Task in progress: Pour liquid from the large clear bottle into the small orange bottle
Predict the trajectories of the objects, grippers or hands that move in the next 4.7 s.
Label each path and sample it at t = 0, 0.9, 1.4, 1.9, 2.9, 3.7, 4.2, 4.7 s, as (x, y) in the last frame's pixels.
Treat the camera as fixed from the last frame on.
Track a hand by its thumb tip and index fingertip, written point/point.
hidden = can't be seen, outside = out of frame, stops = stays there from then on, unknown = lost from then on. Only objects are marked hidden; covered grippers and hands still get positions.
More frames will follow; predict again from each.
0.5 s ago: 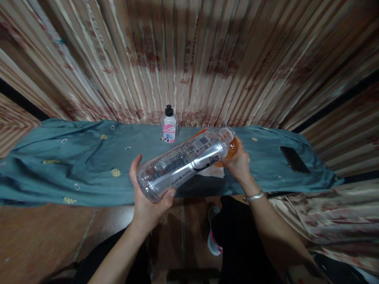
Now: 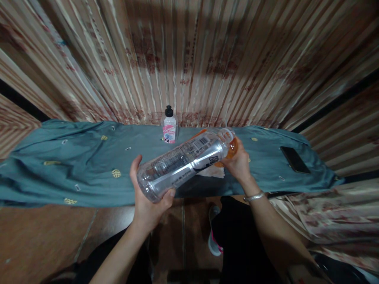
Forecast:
left hand: (178, 186)/(143, 156) (177, 186)/(141, 155) (177, 186)/(142, 156) (177, 186)/(142, 156) (176, 187)/(142, 155) (175, 186)/(142, 156) (173, 185)/(141, 157) (168, 189)/(138, 158)

